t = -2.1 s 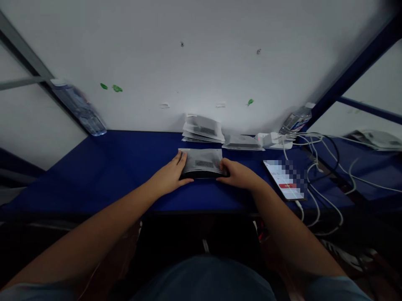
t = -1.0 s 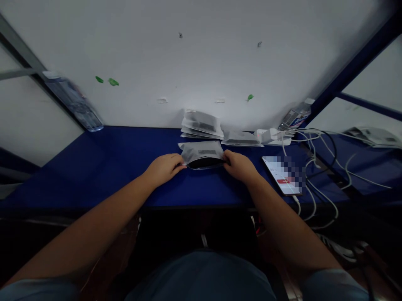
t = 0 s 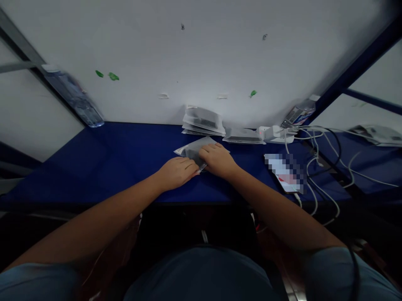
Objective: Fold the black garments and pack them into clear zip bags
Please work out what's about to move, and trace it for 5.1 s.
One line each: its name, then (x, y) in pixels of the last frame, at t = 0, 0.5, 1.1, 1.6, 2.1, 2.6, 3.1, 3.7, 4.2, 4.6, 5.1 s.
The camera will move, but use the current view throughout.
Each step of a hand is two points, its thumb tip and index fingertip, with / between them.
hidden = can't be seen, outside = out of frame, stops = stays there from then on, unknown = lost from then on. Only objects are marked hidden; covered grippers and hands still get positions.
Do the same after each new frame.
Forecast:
left hand: (200, 173)/(195, 172) (191, 171)/(191, 167) (203, 160)/(203, 158) (199, 160)/(200, 158) (202, 161)/(198, 155) (201, 161)/(198, 158) (182, 167)/(185, 160) (189, 164)/(188, 164) (196, 166)/(194, 166) (194, 164)/(194, 164) (191, 161)/(193, 162)
right hand: (201, 162)/(200, 160) (220, 162)/(213, 148) (219, 159)/(212, 155) (219, 162)/(215, 160) (215, 160)/(212, 158) (215, 155)/(210, 157) (223, 159)/(218, 159) (213, 161)/(216, 156) (201, 160)/(205, 159) (200, 167)/(198, 155) (198, 163)/(199, 165)

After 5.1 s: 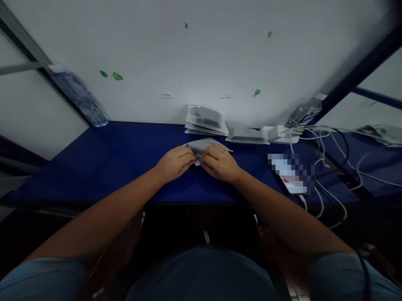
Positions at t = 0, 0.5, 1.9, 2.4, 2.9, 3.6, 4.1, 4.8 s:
left hand: (194, 161)/(197, 162) (194, 160)/(194, 166) (199, 166)/(200, 160) (195, 160)/(197, 161) (197, 160)/(198, 157) (189, 155)/(193, 156) (190, 154)/(191, 155) (196, 159)/(195, 151)
right hand: (202, 162)/(202, 165) (199, 164)/(201, 166) (204, 159)/(205, 160) (204, 158)/(205, 161) (204, 157)/(205, 157) (203, 160)/(204, 154) (203, 157)/(201, 151) (202, 156)/(201, 148)

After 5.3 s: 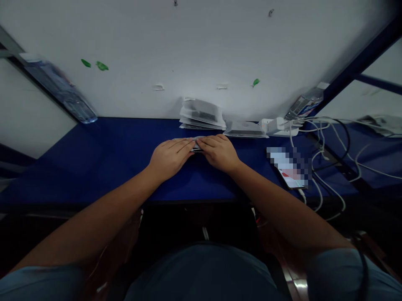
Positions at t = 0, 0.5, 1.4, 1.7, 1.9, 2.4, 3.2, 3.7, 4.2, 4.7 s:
left hand: (193, 153)/(197, 144) (189, 154)/(190, 142) (185, 153)/(190, 144) (184, 154)/(189, 144) (183, 153)/(188, 144) (182, 154)/(189, 145) (191, 154)/(191, 147) (187, 154)/(189, 154) (190, 151)/(190, 149) (192, 153)/(192, 150)
right hand: (200, 150)/(194, 142) (203, 150)/(195, 142) (210, 152)/(208, 150) (212, 149)/(212, 151) (210, 153)/(215, 151) (215, 153)/(216, 154) (202, 153)/(196, 144) (202, 151)/(196, 146) (200, 149)/(199, 151) (195, 154)/(193, 152)

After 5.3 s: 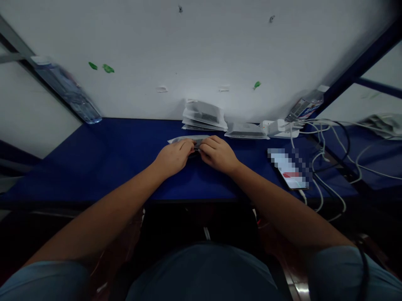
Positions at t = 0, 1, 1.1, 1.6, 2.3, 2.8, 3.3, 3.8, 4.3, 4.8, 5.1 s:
frosted zip bag with folded black garment: (195, 141) (204, 140) stops
left hand: (191, 150)/(194, 149) (204, 151)/(206, 141) (203, 147)/(205, 142) (201, 148)/(199, 149) (201, 147)/(205, 144) (202, 148)/(203, 149) (201, 148)/(203, 149) (199, 146)/(202, 148) (205, 147)/(206, 141) (201, 145)/(203, 146) (202, 147)/(204, 147)
right hand: (200, 152)/(198, 153) (208, 144)/(204, 145) (208, 145)/(204, 146) (204, 151)/(202, 149) (206, 146)/(205, 151) (207, 147)/(204, 150) (205, 147)/(203, 152) (205, 147)/(204, 152) (206, 144)/(204, 146) stops

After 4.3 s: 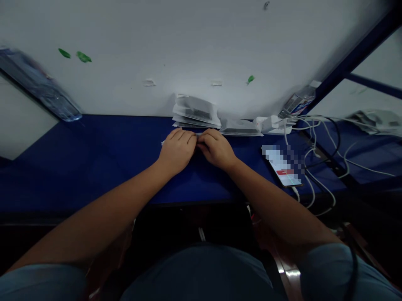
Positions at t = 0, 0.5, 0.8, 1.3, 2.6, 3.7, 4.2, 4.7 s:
frosted zip bag with folded black garment: (195, 137) (194, 138) (194, 137) (193, 138) (190, 140) (184, 140) (182, 142) (207, 120)
left hand: (196, 146)/(197, 139) (192, 144)/(195, 144) (193, 146)/(196, 146) (192, 145)/(194, 146) (192, 148)/(192, 151) (188, 151)/(189, 140) (178, 147)/(185, 137) (199, 128)/(211, 112)
right hand: (198, 143)/(196, 145) (196, 148)/(193, 147) (197, 146)/(194, 147) (195, 147)/(194, 148) (199, 150)/(199, 151) (209, 148)/(208, 149) (228, 136)/(231, 121) (232, 133)/(229, 121)

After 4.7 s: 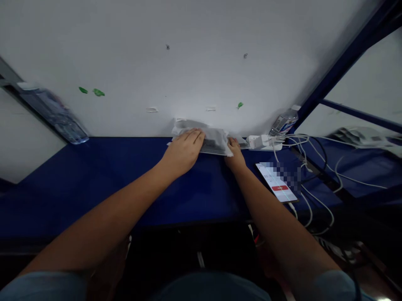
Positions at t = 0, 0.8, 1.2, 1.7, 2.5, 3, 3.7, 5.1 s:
frosted zip bag with folded black garment: (203, 141) (223, 131) stops
left hand: (196, 149)/(207, 135) (225, 136)/(229, 128) (219, 147)/(220, 134) (182, 170)/(174, 157) (184, 172)/(177, 157) unknown
right hand: (228, 152)/(224, 140) (226, 154)/(222, 157) (225, 155)/(221, 158) (204, 167)/(207, 153) (198, 174)/(202, 158) unknown

